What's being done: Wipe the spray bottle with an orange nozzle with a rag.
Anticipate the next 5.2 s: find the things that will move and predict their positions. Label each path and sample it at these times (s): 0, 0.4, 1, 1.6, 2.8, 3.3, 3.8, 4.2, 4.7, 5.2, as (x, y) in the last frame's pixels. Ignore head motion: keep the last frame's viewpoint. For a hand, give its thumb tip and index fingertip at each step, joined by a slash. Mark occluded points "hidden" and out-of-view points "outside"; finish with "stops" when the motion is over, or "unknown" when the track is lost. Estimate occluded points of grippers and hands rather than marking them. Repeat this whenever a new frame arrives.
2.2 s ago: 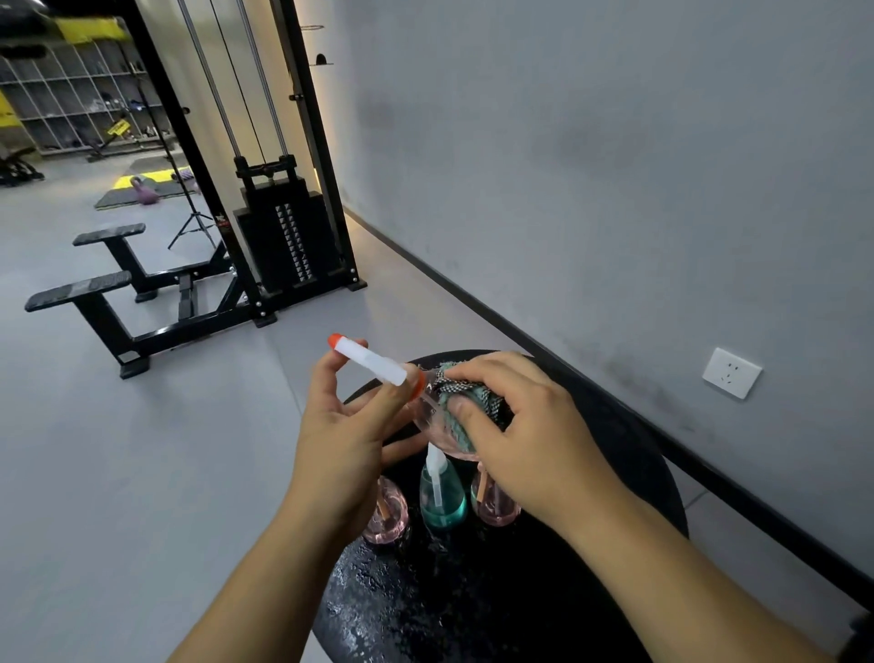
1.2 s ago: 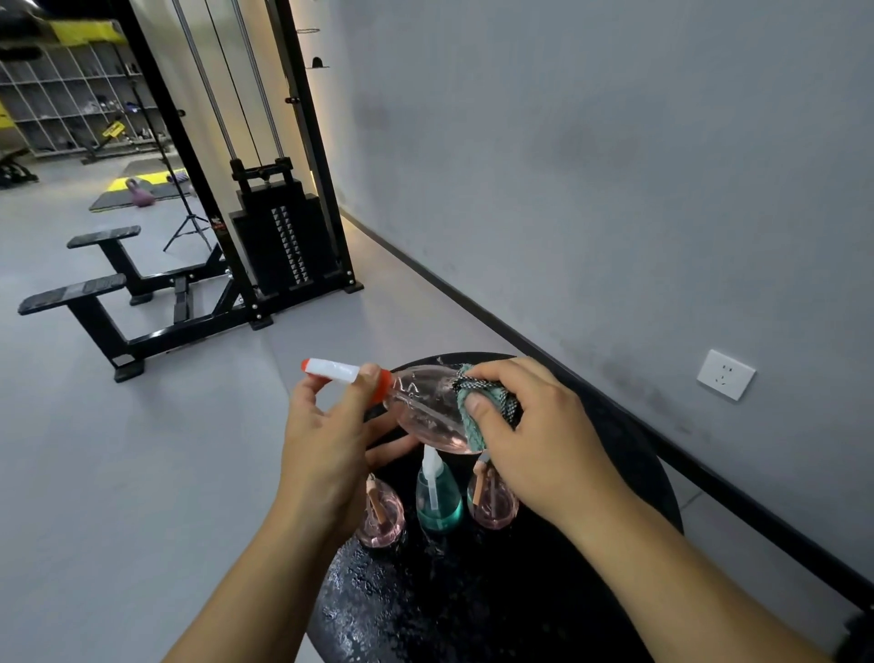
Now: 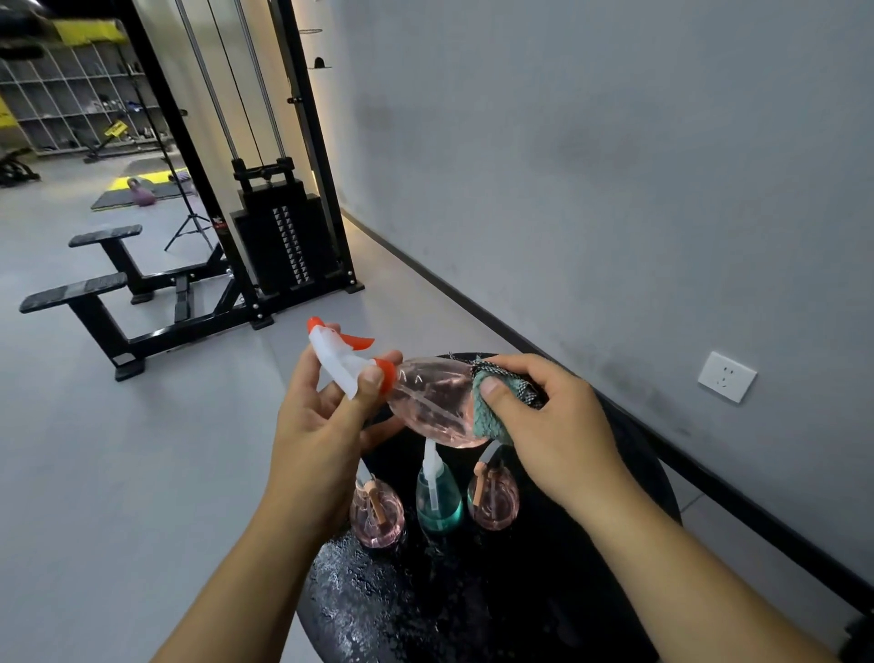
pink spray bottle with white head and orange nozzle: (423, 395) (407, 380) (379, 378) (402, 393) (491, 449) (487, 450) (490, 454) (485, 449) (477, 445) (481, 451)
green and black rag: (500, 399) (494, 400) (508, 396) (524, 388) (525, 363) (520, 364) (526, 369) (531, 368) (524, 367) (504, 355)
left hand: (374, 371)/(368, 342) (449, 398)/(408, 347) (361, 364)/(383, 361) (416, 422)/(417, 373) (503, 487)/(480, 406) (496, 493)/(474, 405) (500, 496)/(475, 407) (489, 493)/(469, 404) (481, 489)/(465, 403) (492, 495)/(473, 407)
right hand: (496, 377)/(489, 362) (489, 376)/(489, 359) (510, 370)/(507, 355) (524, 364)/(520, 352) (522, 369)/(515, 341) (526, 377)/(508, 351) (537, 374)/(518, 350) (535, 373)/(524, 343) (536, 378)/(521, 343) (521, 392)/(491, 364)

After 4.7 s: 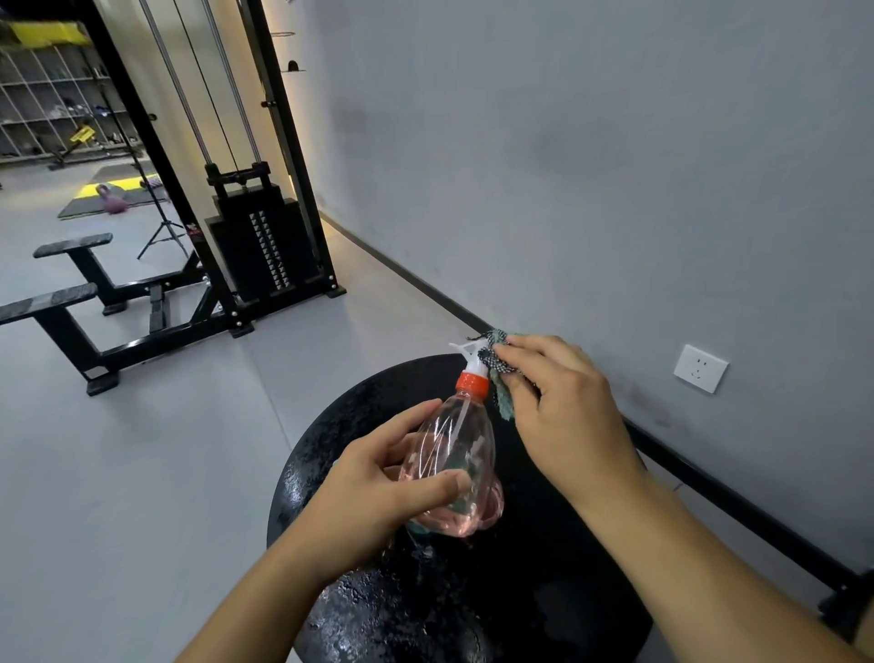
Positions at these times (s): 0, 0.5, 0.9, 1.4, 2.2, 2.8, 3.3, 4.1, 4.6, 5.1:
pink spray bottle with white head and orange nozzle: (456, 446) (460, 451) (461, 453) (426, 430) (419, 431) (433, 431) (434, 415) (403, 382) (424, 401) (432, 406)
green and black rag: (500, 366) (479, 355) (480, 352) (540, 367) (502, 396) (535, 373) (513, 393) (523, 386) (528, 385) (539, 374)
left hand: (461, 489)/(443, 405) (471, 495)/(451, 408) (468, 498)/(453, 412) (439, 491)/(421, 399) (417, 487)/(423, 407) (440, 477)/(424, 400) (429, 442)/(425, 394) (393, 405)/(403, 393) (379, 388)/(430, 393) (411, 413)/(438, 402)
right hand: (512, 376)/(497, 343) (498, 391)/(467, 365) (497, 392)/(465, 367) (555, 357)/(534, 332) (507, 382)/(480, 363) (539, 353)/(529, 333) (507, 381)/(504, 366) (521, 372)/(520, 356) (526, 368)/(524, 353) (540, 353)/(540, 338)

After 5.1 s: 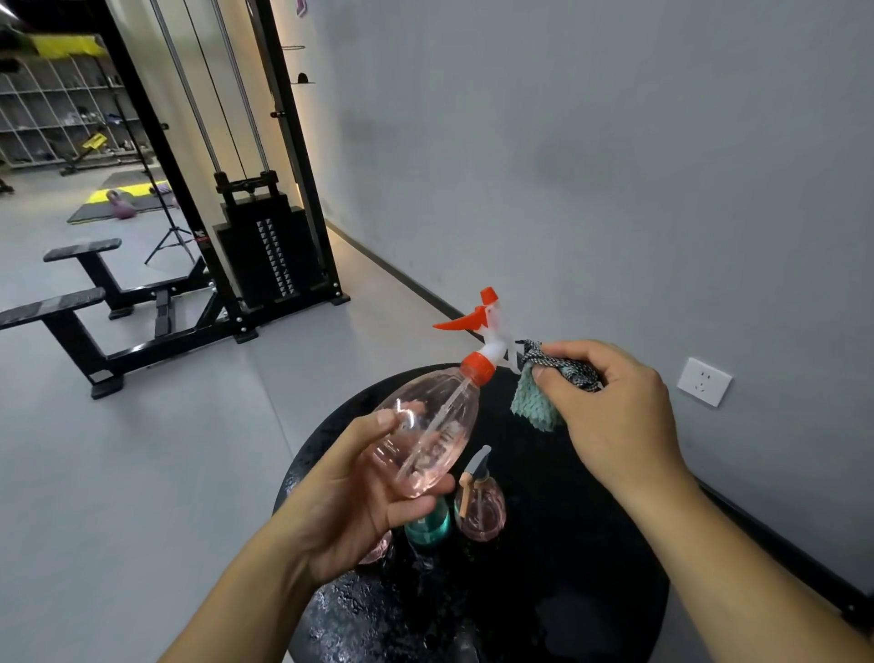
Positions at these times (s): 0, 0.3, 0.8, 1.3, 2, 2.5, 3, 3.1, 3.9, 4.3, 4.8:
pink spray bottle with white head and orange nozzle: (437, 417) (462, 431) (450, 423) (455, 444) (446, 449) (457, 469) (459, 476) (458, 482) (468, 466) (461, 446) (459, 435)
green and black rag: (544, 387) (561, 357) (519, 365) (507, 364) (510, 384) (529, 382) (502, 384) (488, 397) (516, 382) (524, 363) (536, 382)
left hand: (417, 424)/(443, 413) (420, 419)/(448, 412) (411, 415)/(436, 412) (436, 432)/(453, 430) (423, 446)/(444, 437) (425, 449)/(453, 444) (434, 453)/(462, 442) (437, 457)/(463, 448) (442, 442)/(473, 437) (436, 432)/(459, 428) (420, 431)/(443, 416)
right hand: (544, 366)/(544, 351) (559, 347)/(570, 330) (530, 384)/(517, 346) (516, 402)/(493, 372) (518, 406)/(495, 379) (542, 393)/(521, 367) (513, 405)/(487, 377) (501, 415)/(472, 390) (535, 388)/(516, 363) (540, 396)/(522, 372) (548, 391)/(528, 369)

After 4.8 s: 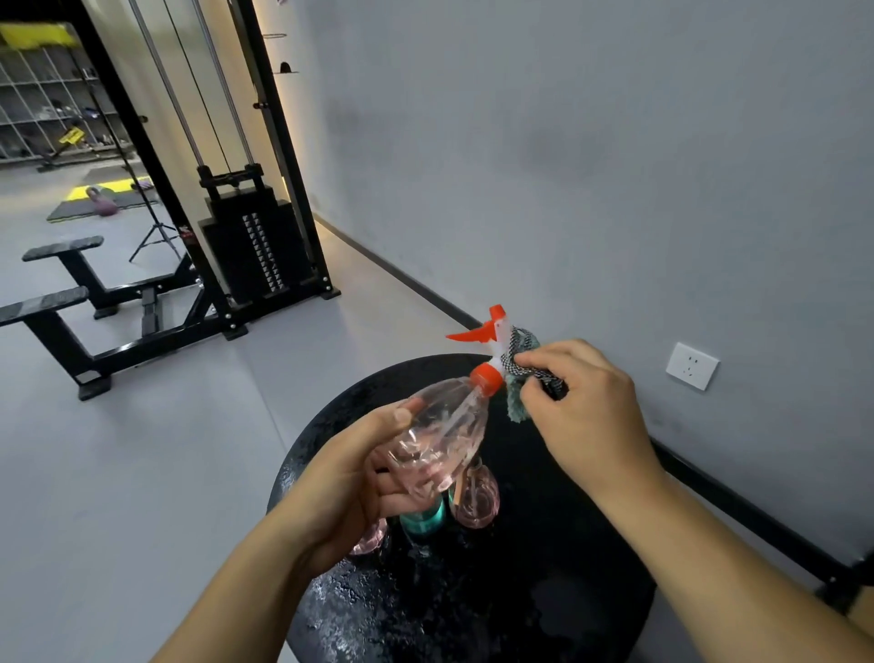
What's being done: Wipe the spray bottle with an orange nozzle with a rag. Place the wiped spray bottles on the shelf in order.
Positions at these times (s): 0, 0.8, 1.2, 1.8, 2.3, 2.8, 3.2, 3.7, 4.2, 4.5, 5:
pink spray bottle with white head and orange nozzle: (449, 422) (536, 455) (580, 493) (559, 499) (547, 495) (551, 499) (551, 506) (545, 510) (540, 512) (554, 518) (625, 536)
green and black rag: (524, 369) (625, 444) (643, 489) (628, 513) (602, 503) (598, 512) (596, 510) hidden hidden hidden (623, 525)
left hand: (410, 420)/(434, 405) (558, 506)/(516, 438) (595, 533)/(556, 485) (576, 513)/(544, 491) (565, 519)/(532, 490) (570, 524)/(536, 495) (570, 542)/(532, 491) (507, 576)/(483, 500) (477, 589)/(458, 513) (480, 578)/(457, 502) (515, 569)/(482, 491)
right hand: (537, 377)/(517, 356) (647, 440)/(623, 418) (664, 484)/(646, 465) (648, 505)/(631, 493) (621, 501)/(606, 487) (594, 536)/(593, 516) (596, 516)/(589, 489) (551, 495)/(549, 460) (538, 499)/(537, 481) (553, 500)/(553, 485) (627, 506)/(629, 482)

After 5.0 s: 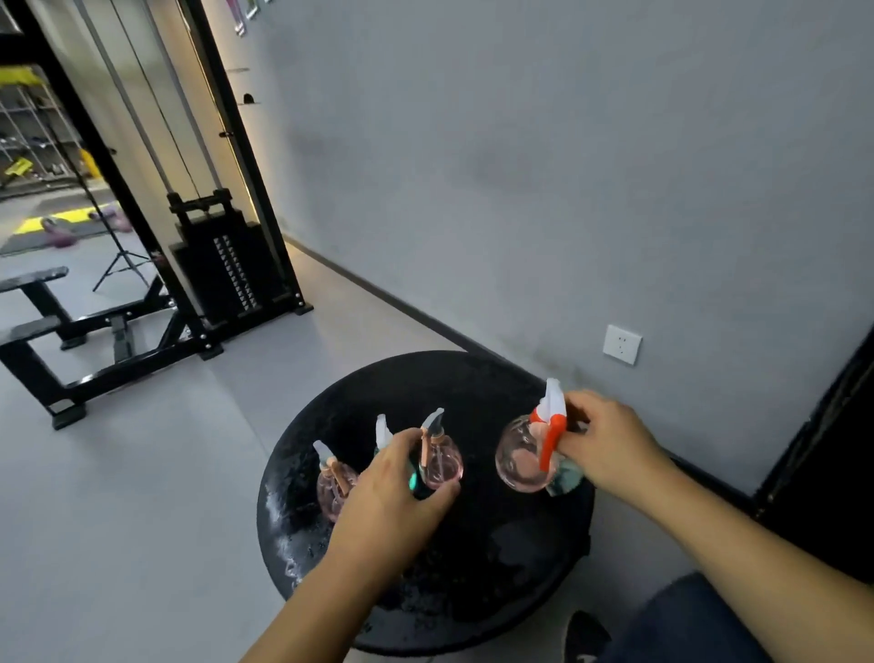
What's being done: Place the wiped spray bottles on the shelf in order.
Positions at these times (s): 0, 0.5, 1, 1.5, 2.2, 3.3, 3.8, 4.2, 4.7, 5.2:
pink spray bottle with white head and orange nozzle: (533, 446) (753, 520) outside outside outside outside outside stops
left hand: (457, 477)/(431, 428) (610, 494)/(559, 416) outside outside outside outside outside (681, 485)/(632, 417) (464, 461)/(441, 421) (404, 447)/(384, 412)
right hand: (536, 428)/(538, 412) (795, 496)/(795, 472) outside outside outside outside outside (870, 512)/(867, 441) (575, 465)/(573, 423) (465, 443)/(463, 413)

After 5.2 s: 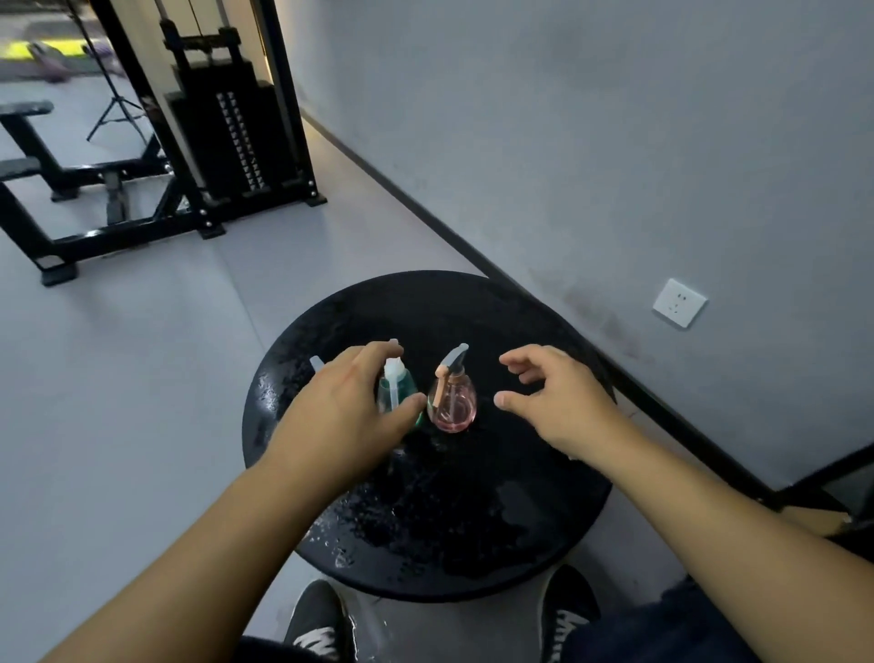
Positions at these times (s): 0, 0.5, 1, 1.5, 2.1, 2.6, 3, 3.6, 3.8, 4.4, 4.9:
pink spray bottle with grey head and peach trigger: (452, 396) (449, 394) (447, 393) (453, 390) (500, 374) (797, 493) outside outside outside outside outside
left hand: (424, 394)/(402, 342) (413, 377)/(394, 338) (424, 379)/(408, 344) (415, 376)/(405, 352) (395, 374)/(381, 344) (629, 431)/(595, 359) outside outside outside outside outside
right hand: (496, 396)/(499, 359) (459, 392)/(469, 365) (448, 380)/(457, 368) (457, 374)/(459, 374) (506, 353)/(510, 338) (784, 440)/(809, 432) outside outside outside outside outside

